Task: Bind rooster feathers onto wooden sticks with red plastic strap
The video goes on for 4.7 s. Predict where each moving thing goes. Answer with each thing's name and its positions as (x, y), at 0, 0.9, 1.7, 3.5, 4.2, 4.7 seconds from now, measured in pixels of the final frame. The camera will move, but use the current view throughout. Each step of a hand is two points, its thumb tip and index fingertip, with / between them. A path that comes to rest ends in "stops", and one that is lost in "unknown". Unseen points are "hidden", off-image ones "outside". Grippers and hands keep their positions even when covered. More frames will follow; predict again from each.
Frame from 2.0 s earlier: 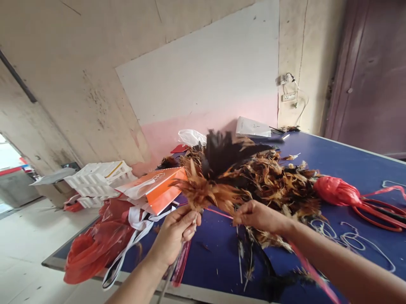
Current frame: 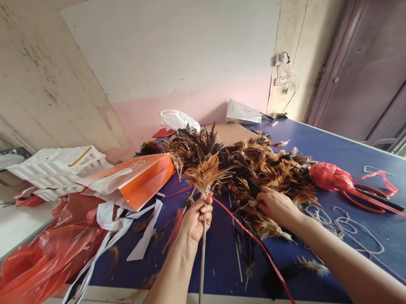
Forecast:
feather duster on wooden stick: (206, 179) (209, 182) (210, 182) outside (188, 158) (206, 166)
long red plastic strap: (257, 240) (257, 240) (257, 240) (226, 255) (266, 246) (281, 243)
left hand: (206, 197)/(208, 193) (214, 197)/(213, 197) (211, 198)/(211, 200) outside (188, 179)/(188, 177) (206, 186)/(207, 180)
right hand: (261, 203)/(259, 206) (225, 196)/(224, 201) (224, 194)/(225, 192) (231, 228)/(232, 230) unknown

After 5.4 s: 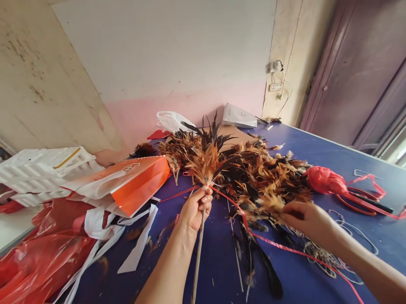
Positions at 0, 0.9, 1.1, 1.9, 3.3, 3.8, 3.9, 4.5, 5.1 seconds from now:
feather duster on wooden stick: (207, 169) (208, 169) (210, 169) (208, 169) (236, 169) (228, 171) (228, 171) (233, 169) (230, 168)
tuft of brown feathers: (270, 203) (210, 173) (212, 174) (209, 174) hidden hidden hidden hidden hidden
right hand: (283, 216)/(283, 219) (213, 184)/(216, 190) (211, 186)/(217, 190) (216, 195)/(216, 205) (234, 190)/(230, 205) (230, 189)/(230, 198) (229, 189)/(230, 198) (234, 188)/(234, 198) (233, 192)/(229, 200)

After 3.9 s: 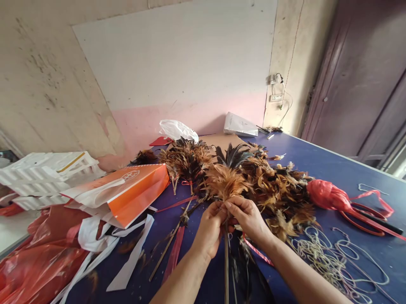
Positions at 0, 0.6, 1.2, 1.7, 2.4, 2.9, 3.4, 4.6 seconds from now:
left hand: (229, 204)/(227, 207) (229, 207)/(232, 205) (226, 205)/(226, 202) (229, 207)/(231, 208) (229, 209)/(229, 214) (226, 208)/(228, 210) (223, 207)/(225, 209) (221, 208)/(225, 209)
right hand: (226, 204)/(227, 213) (231, 203)/(230, 213) (230, 206)/(226, 215) (232, 208)/(231, 220) (233, 209)/(232, 221) (233, 210)/(233, 224) (233, 214)/(238, 230) (273, 202)/(275, 208)

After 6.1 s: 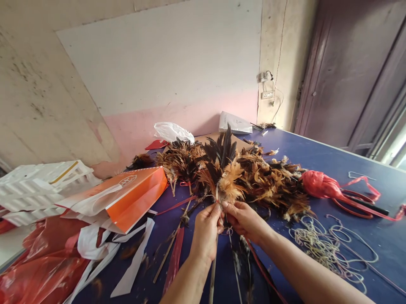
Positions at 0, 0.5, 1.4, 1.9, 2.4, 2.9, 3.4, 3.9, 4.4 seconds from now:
feather duster on wooden stick: (219, 183) (227, 183) (236, 189) (233, 188) (230, 189) (231, 194) (222, 189) (203, 183) (206, 184)
tuft of brown feathers: (230, 183) (240, 190) hidden hidden hidden hidden hidden hidden hidden
left hand: (225, 203)/(226, 213) (235, 212)/(235, 205) (233, 215)/(236, 203) (233, 212)/(236, 218) (233, 208)/(229, 216) (235, 213)/(230, 228) (222, 209)/(220, 213) (205, 206)/(202, 206) (207, 206)/(206, 205)
right hand: (224, 201)/(226, 213) (228, 205)/(231, 210) (234, 201)/(239, 213) (233, 203)/(237, 216) (231, 204)/(237, 217) (232, 211)/(236, 220) (231, 209)/(236, 221) (259, 211)/(255, 213) (255, 215)/(254, 217)

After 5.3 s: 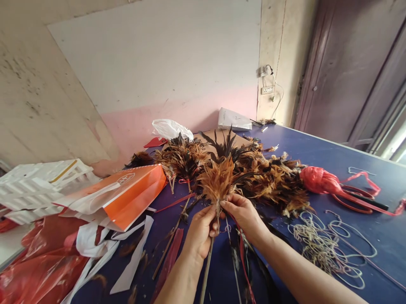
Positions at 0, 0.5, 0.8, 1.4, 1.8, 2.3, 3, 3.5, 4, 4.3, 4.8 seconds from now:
feather duster on wooden stick: (218, 184) (216, 185) (210, 185) (211, 178) (227, 189) (242, 191) (174, 181) (179, 176) (196, 180) stops
long red plastic strap: (244, 262) (244, 262) (244, 262) (278, 264) (292, 281) (292, 285) (240, 221) (259, 226) (279, 231) stops
tuft of brown feathers: (220, 183) (218, 185) (211, 186) hidden hidden hidden hidden hidden hidden hidden hidden
left hand: (220, 207)/(220, 210) (221, 205)/(221, 215) (214, 202)/(214, 213) (215, 200)/(212, 210) (215, 213)/(221, 212) (209, 226)/(219, 218) (158, 228)/(160, 236) (179, 202)/(177, 201) (196, 202)/(193, 201) (194, 203)/(192, 201) (198, 201)/(201, 198)
right hand: (222, 200)/(226, 206) (220, 200)/(225, 206) (219, 206)/(222, 210) (232, 198)/(227, 207) (228, 213)/(225, 223) (230, 199)/(228, 210) (240, 238)/(242, 249) unknown

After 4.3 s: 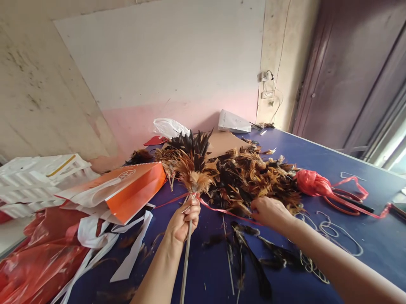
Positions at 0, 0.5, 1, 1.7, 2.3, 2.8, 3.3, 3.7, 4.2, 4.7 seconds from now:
feather duster on wooden stick: (195, 179) (198, 179) (200, 181) (205, 181) (207, 181) (209, 181) stops
fluffy tan feather tuft: hidden (247, 180) (207, 188) (211, 186) (209, 185) (213, 187) (216, 189) (217, 189) (214, 189) (212, 187)
left hand: (193, 199)/(191, 198) (197, 198)/(200, 195) (199, 198)/(199, 198) (207, 199)/(206, 199) (206, 201)/(205, 201) (208, 201)/(208, 201) (209, 201)/(210, 202) (210, 201)/(211, 204) (209, 201)/(211, 202) (209, 201)/(212, 199)
right hand: (255, 210)/(255, 214) (249, 194)/(254, 201) (207, 199)/(208, 204) (211, 204)/(212, 206) (207, 203)/(212, 201) (210, 201)/(211, 205) (212, 199)/(213, 203) (213, 199)/(212, 201) (211, 201)/(210, 203) (211, 199)/(209, 204)

